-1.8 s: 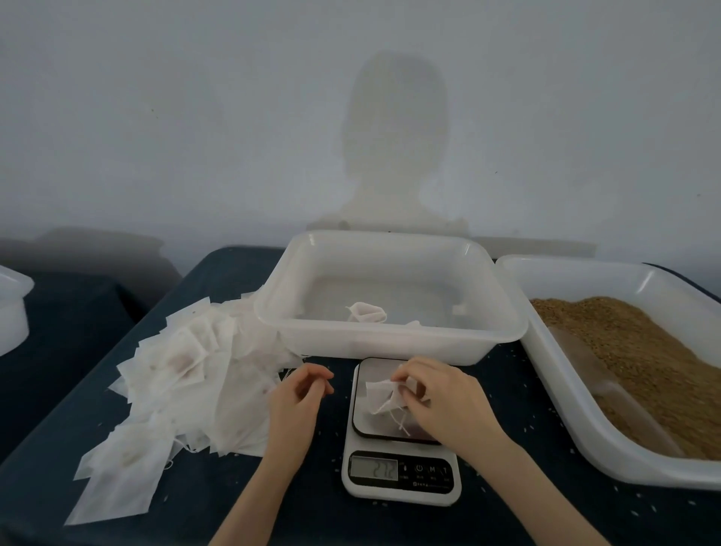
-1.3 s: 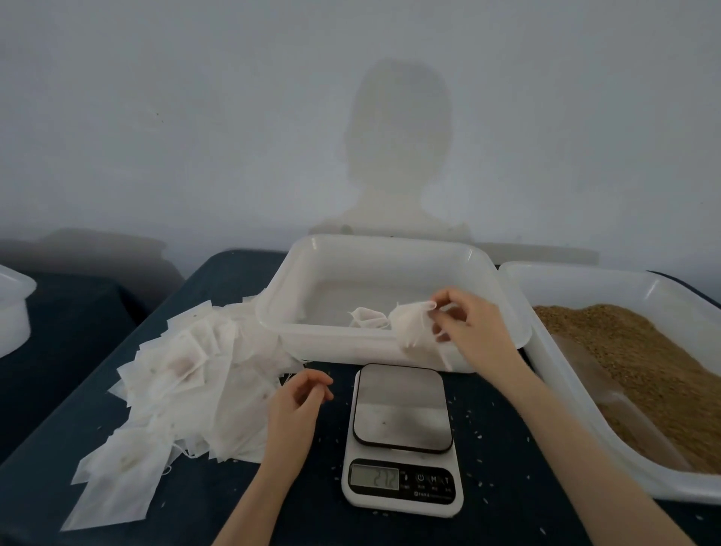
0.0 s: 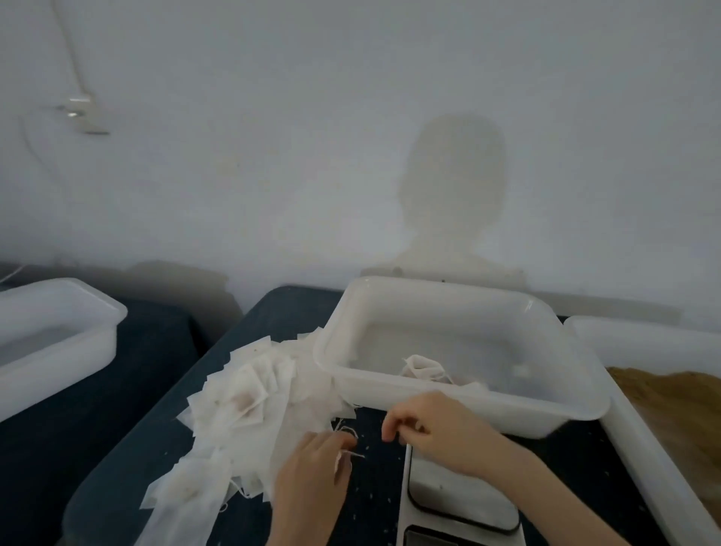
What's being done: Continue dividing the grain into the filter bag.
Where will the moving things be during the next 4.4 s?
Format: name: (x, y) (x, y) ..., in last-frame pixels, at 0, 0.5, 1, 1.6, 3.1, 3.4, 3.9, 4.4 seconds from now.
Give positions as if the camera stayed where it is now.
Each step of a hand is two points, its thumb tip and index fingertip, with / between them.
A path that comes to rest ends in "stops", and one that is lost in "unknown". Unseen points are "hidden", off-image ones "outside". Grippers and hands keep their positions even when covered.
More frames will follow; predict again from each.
white drawstring filter bag: hidden hidden (275, 386) (371, 420) (471, 434) (478, 443) (492, 436) (511, 443)
clear plastic scoop: (707, 476) (707, 476) (707, 476) (707, 476) (707, 476) (707, 476) (707, 476) (699, 461)
left hand: (356, 459)/(363, 449) (241, 413)/(251, 403) (251, 427)/(266, 399) (370, 412)/(379, 404) (483, 463)/(474, 408) (478, 468)/(479, 434) (505, 464)/(500, 435) (525, 467)/(517, 448)
right hand: (398, 425)/(381, 440) (373, 490)/(345, 493) (374, 471)/(352, 477) (394, 387)/(390, 381) (484, 434)/(494, 455) (491, 429)/(508, 457) (674, 417)/(696, 451) outside

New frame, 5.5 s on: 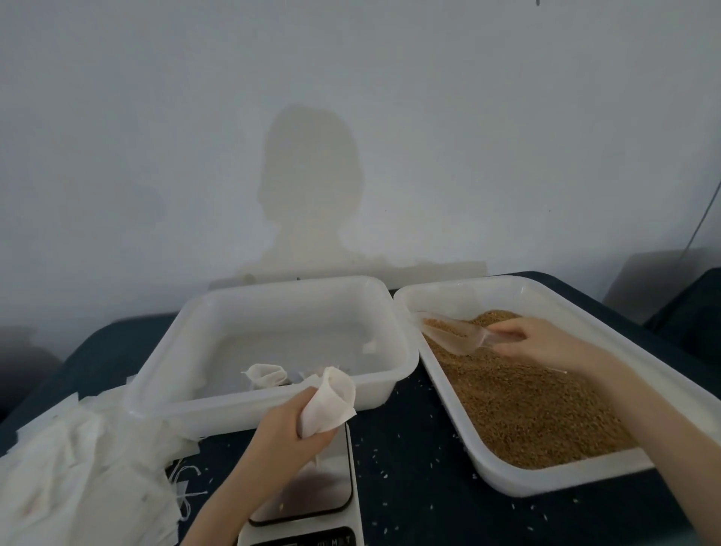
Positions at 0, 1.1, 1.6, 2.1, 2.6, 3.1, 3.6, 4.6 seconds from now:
white drawstring filter bag: (327, 405) (272, 405) (278, 409) (303, 395) (316, 381) (317, 412) (315, 438) (293, 444)
clear plastic scoop: (460, 335) (340, 372) (333, 383) (324, 354) (318, 331) (393, 345) (469, 380) (451, 387)
left hand: (338, 424)/(337, 410) (288, 426)/(282, 388) (305, 424)/(293, 384) (328, 404)/(305, 403) (342, 383)/(317, 380) (328, 396)/(326, 399) (315, 431)/(320, 412) (258, 410)/(263, 392)
right hand: (491, 351)/(475, 341) (387, 362)/(362, 347) (376, 366)/(352, 350) (378, 300)/(323, 303) (375, 281)/(343, 296) (448, 339)/(432, 326) (485, 381)/(495, 388) (321, 414)/(322, 422)

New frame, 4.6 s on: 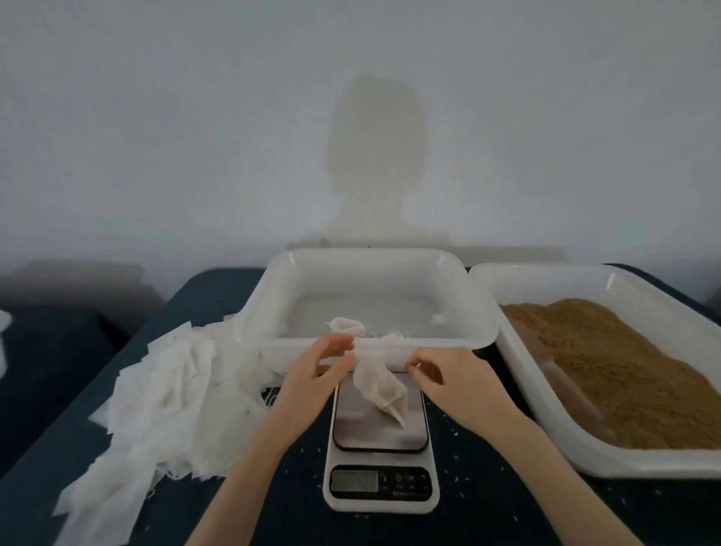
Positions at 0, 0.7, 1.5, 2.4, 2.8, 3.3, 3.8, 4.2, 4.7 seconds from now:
white drawstring filter bag: (381, 390) (381, 390) (401, 370) (473, 351) (474, 363) (460, 361) (457, 361) (443, 361) (442, 366)
clear plastic scoop: (543, 362) (543, 362) (543, 362) hidden hidden (536, 352) (558, 358) (548, 341) (573, 342)
left hand: (351, 354)/(356, 339) (315, 370)/(328, 366) (438, 400)/(422, 353) (479, 385)/(476, 349) (475, 396)/(486, 362) (452, 385)/(469, 363) (459, 385)/(464, 367) (441, 385)/(449, 368) (438, 389)/(446, 373)
right hand: (407, 366)/(407, 374) (406, 366)/(418, 388) (404, 337)/(413, 358) (498, 327)/(517, 355) (527, 318)/(533, 355) (556, 382)/(569, 381) (607, 375)/(591, 356) (593, 371)/(579, 352) (627, 364)/(605, 357)

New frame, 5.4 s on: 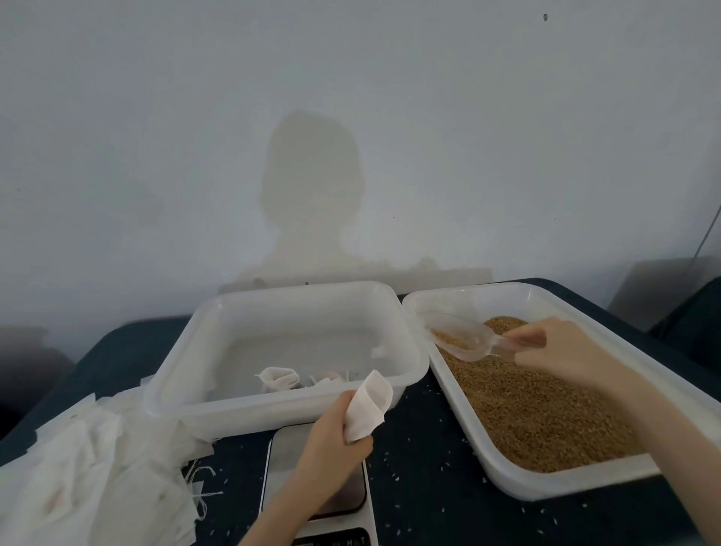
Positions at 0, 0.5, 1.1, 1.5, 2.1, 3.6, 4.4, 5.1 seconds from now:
white drawstring filter bag: (367, 408) (357, 410) (361, 415) (363, 415) (358, 398) (329, 438) (309, 446) (309, 446)
clear plastic scoop: (466, 338) (431, 380) (426, 390) (406, 388) (385, 355) (470, 379) (467, 388) (467, 388)
left hand: (365, 436)/(370, 418) (366, 428)/(359, 412) (367, 432)/(362, 402) (384, 428)/(360, 387) (377, 398)/(355, 386) (325, 425)/(333, 412) (242, 445)/(255, 440) (239, 449)/(253, 444)
right hand: (508, 365)/(489, 344) (504, 384)/(464, 367) (494, 397)/(460, 384) (472, 377)/(431, 375) (435, 310)/(403, 323) (480, 390)/(497, 398) (374, 430)/(361, 425) (383, 435)/(371, 434)

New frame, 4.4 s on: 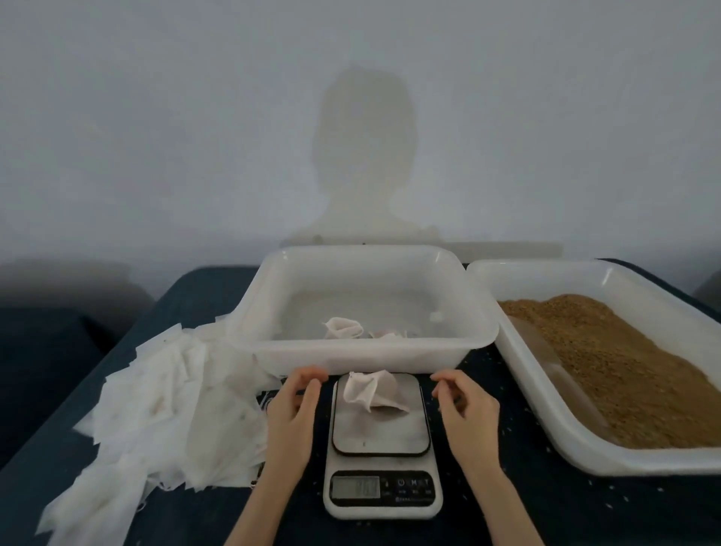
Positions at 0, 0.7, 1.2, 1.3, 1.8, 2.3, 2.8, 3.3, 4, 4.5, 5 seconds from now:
white drawstring filter bag: (375, 392) (375, 392) (375, 392) (375, 392) (364, 389) (384, 290) (371, 334) stops
white drawstring filter bag: hidden hidden hidden hidden hidden hidden hidden hidden (162, 387) (225, 388) (337, 383)
left hand: (314, 383)/(328, 380) (310, 387)/(324, 384) (314, 389)/(327, 389) (313, 388)/(326, 389) (315, 391)/(328, 392) (329, 395)/(339, 396) (331, 394)/(337, 394) (312, 389)/(321, 386) (161, 464)/(171, 427) (227, 372)/(229, 372) (347, 375)/(336, 388)
right hand: (439, 388)/(429, 380) (447, 393)/(437, 390) (445, 397)/(435, 392) (441, 393)/(433, 387) (363, 389)/(359, 366) (392, 271)/(373, 265) (379, 336)/(369, 329) (321, 349)/(310, 359) (316, 439)/(300, 453) (299, 413)/(287, 397) (343, 371)/(342, 374)

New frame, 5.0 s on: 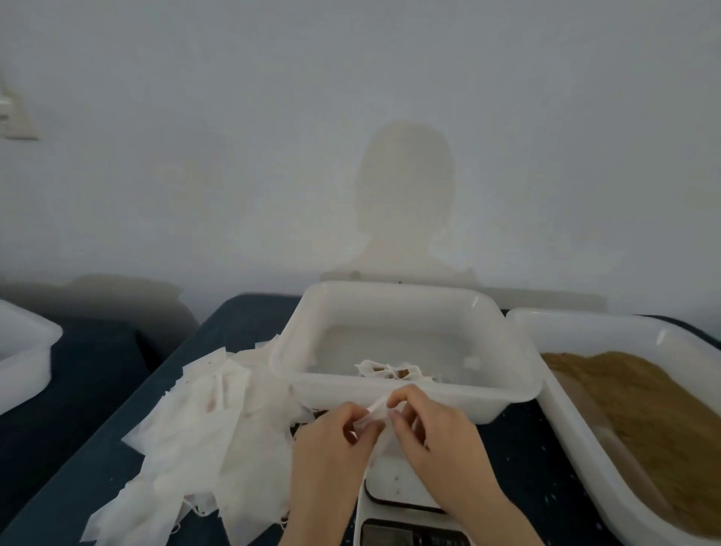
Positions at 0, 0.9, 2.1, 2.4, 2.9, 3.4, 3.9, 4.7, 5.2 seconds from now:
white drawstring filter bag: (377, 424) (416, 405) (468, 404) (504, 408) (514, 415) (522, 420) (527, 426) (517, 421) (515, 422)
clear plastic scoop: (595, 422) (595, 422) (598, 417) (598, 416) (625, 420) (661, 440) (652, 453) (666, 427) (651, 409)
left hand: (386, 417)/(376, 430) (416, 390)/(412, 399) (479, 425)/(462, 408) (510, 430)/(500, 413) (520, 436)/(513, 422) (531, 441)/(520, 430) (537, 448)/(525, 435) (526, 443)/(509, 430) (525, 444)/(509, 433)
right hand: (384, 413)/(383, 416) (420, 390)/(436, 416) (518, 377)/(514, 383) (604, 444)/(647, 459) (696, 445)/(680, 421) outside/(708, 424) outside/(706, 460) (711, 430)/outside (710, 429)/(709, 425)

